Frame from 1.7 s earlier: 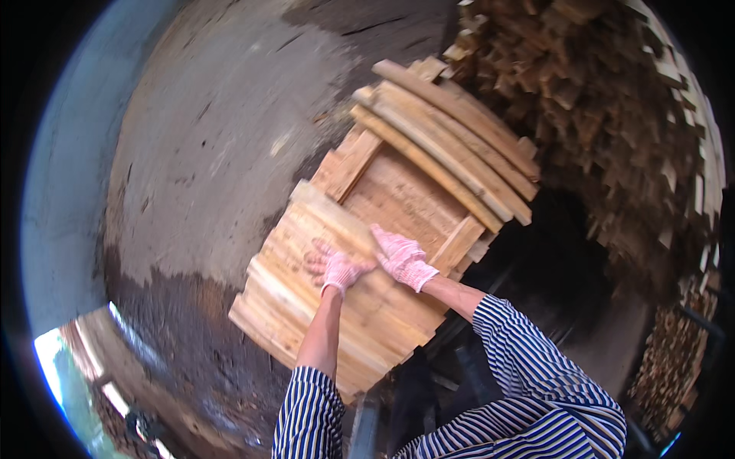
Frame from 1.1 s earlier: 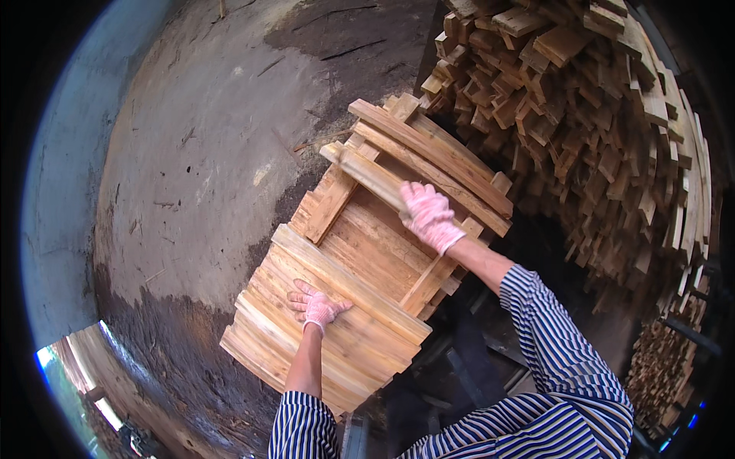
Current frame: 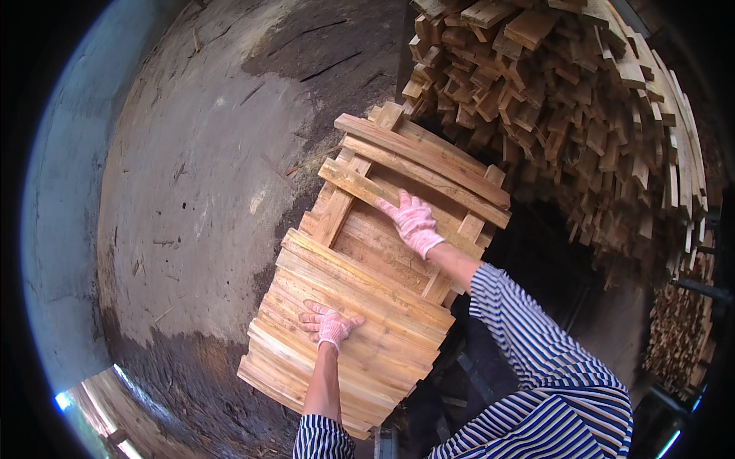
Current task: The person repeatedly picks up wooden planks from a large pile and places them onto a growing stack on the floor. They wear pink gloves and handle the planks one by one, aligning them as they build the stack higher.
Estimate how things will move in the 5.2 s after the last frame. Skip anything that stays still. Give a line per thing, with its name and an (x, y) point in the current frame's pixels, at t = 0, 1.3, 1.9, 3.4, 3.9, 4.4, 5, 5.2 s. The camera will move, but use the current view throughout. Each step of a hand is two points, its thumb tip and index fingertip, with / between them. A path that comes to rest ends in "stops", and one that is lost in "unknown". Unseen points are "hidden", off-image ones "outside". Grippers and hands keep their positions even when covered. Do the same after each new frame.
yellowish wooden plank: (400, 209) (384, 263) (384, 263) hidden hidden hidden hidden hidden
reddish wooden plank: (425, 156) (416, 187) (408, 243) hidden hidden hidden hidden hidden
small bundle of speckled planks: hidden hidden (591, 12) (620, 33) (596, 129) (353, 341) (382, 277) (377, 285)
left hand: (362, 319)/(303, 305) (357, 326)/(303, 304) (353, 296)/(308, 280) (648, 42)/(616, 38) (605, 330)/(547, 236) (399, 351)/(364, 328) (361, 289)/(361, 275) (359, 287)/(361, 278)
right hand: (386, 216)/(387, 192) (411, 207)/(405, 185) (488, 251)/(495, 218) (674, 74)/(635, 72) (645, 170)/(600, 140) (384, 369)/(364, 317) (394, 276)/(391, 227) (389, 270)/(385, 232)

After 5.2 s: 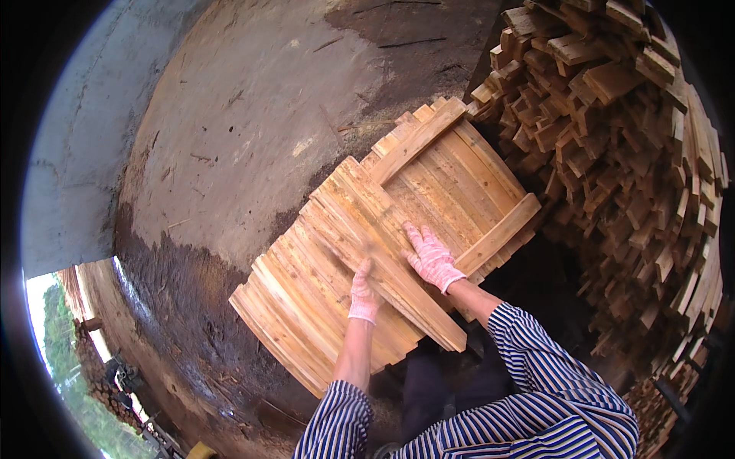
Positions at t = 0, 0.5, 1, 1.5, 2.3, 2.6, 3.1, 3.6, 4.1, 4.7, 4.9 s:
small bundle of speckled planks: (385, 264) (392, 255) (419, 214) (437, 218) (443, 228) (443, 228) (443, 228) (443, 228) (443, 228) hidden hidden
bundle of rough brown planks: hidden hidden hidden (619, 26) (640, 40) (677, 84) (621, 187) (363, 235) (372, 246) (415, 240) (426, 217)
left hand: (368, 260)/(373, 252) (357, 243)/(375, 236) (424, 246)/(381, 211) (445, 206)/(411, 181) unknown
right hand: (400, 254)/(410, 218) (418, 221)/(426, 186) (427, 217)/(428, 189) (441, 231)/(452, 196) unknown

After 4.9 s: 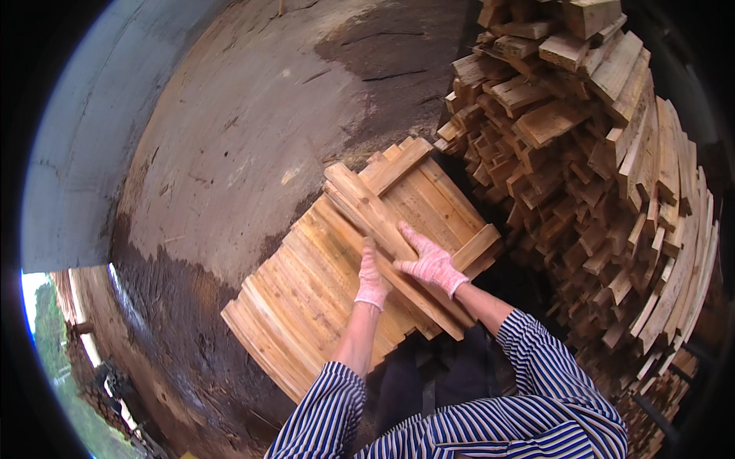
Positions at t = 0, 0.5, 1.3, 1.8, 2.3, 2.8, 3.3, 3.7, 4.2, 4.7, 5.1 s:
bundle of rough brown planks: (393, 247) (393, 252) (420, 225) (414, 228) stops
thick bundle of pale planks: hidden hidden outside outside outside (626, 25) (632, 119) (507, 217) (333, 289) (388, 300) (402, 276)
left hand: (364, 242)/(379, 236) (354, 236)/(372, 231) (467, 95)/(443, 71) outside outside (618, 1)/(592, 11) (626, 182)/(584, 142) (485, 338)/(476, 270) (349, 306)/(345, 286) (343, 281)/(358, 269) (361, 264)/(371, 253)
right hand: (395, 266)/(404, 220) (390, 266)/(392, 233) (422, 253)/(428, 213) (584, 13)/(598, 36) outside/(571, 25) (590, 40)/(595, 5) (619, 195)/(608, 153) (472, 324)/(488, 258) (354, 318)/(360, 280) (387, 327)/(392, 281) (423, 233)/(422, 211)

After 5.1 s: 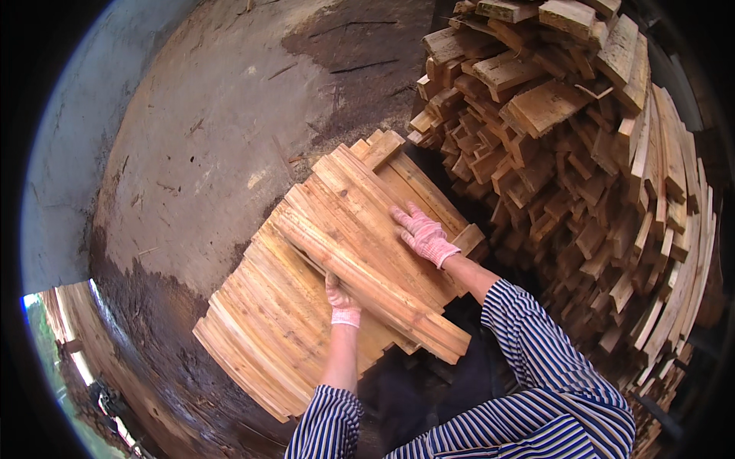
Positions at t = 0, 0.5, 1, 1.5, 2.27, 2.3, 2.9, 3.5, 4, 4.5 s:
thick bundle of pale planks: (373, 281) (385, 245) (382, 228) (427, 200) (431, 211) stops
left hand: (327, 269)/(339, 256) (353, 235)/(367, 225) (342, 220)/(361, 211) (409, 274)/(368, 225) (425, 301)/(417, 271) (424, 307)/(417, 278) (402, 291)/(359, 245) (410, 298)/(365, 248) (412, 302)/(364, 252) (412, 295)/(367, 253)
right hand: (395, 231)/(393, 207) (411, 216)/(426, 178) (392, 274)/(398, 228) (417, 207)/(427, 187) (495, 372)/(510, 354) (494, 371)/(508, 353) (474, 245)/(471, 243) (456, 260)/(455, 255) (466, 277)/(460, 270) (474, 309)/(454, 307)

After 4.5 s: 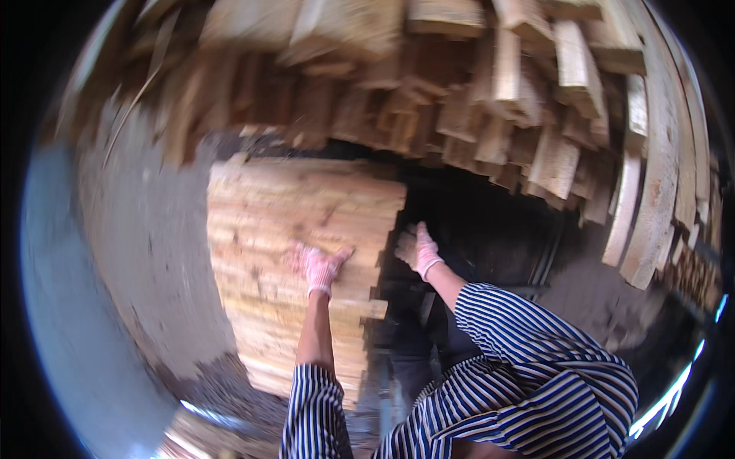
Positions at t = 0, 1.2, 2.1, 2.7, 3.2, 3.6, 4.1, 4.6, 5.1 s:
left hand: (347, 250)/(291, 243) (364, 390)/(369, 382) (317, 380)/(320, 371) (319, 388)/(325, 378) (316, 373)/(311, 370) (310, 329)/(274, 326) (343, 262)/(313, 242) (443, 249)/(457, 222) (660, 185)/(641, 167)
right hand: (422, 221)/(408, 226) (368, 258)/(393, 239) (392, 260)/(394, 235) (403, 251)/(399, 249) (420, 258)/(414, 258) (444, 308)/(484, 248) (606, 202)/(654, 149) (672, 244)/(709, 181) unknown

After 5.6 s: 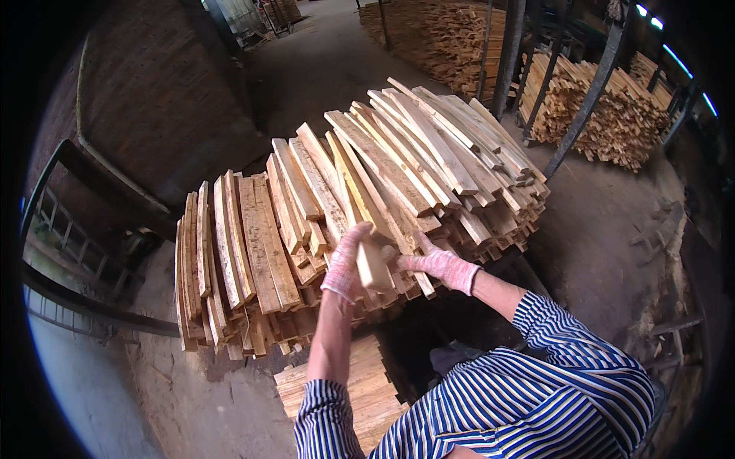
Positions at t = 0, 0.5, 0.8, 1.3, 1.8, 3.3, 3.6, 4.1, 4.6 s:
pair of long narrow planks: (370, 224) (388, 266) (413, 306) (378, 299) (309, 342) hidden hidden outside outside
short yellow plank: (404, 158) (404, 158) (404, 158) (404, 158) (403, 151) (485, 371) (419, 423) outside (306, 458)
left hand: (374, 222)/(375, 227) (379, 306)/(392, 304) (393, 295)/(424, 295) (383, 299)/(394, 283) (321, 347)/(319, 329) (593, 367)/(591, 348) (514, 366)/(506, 348) outside (328, 456)/(323, 448)
right hand: (398, 260)/(412, 236) (429, 317)/(430, 260) (438, 382)/(444, 323) (413, 209)/(426, 167) (430, 174)/(437, 171) (453, 386)/(444, 343) (438, 396)/(421, 359) (374, 457)/(344, 445) (339, 457)/(318, 445)

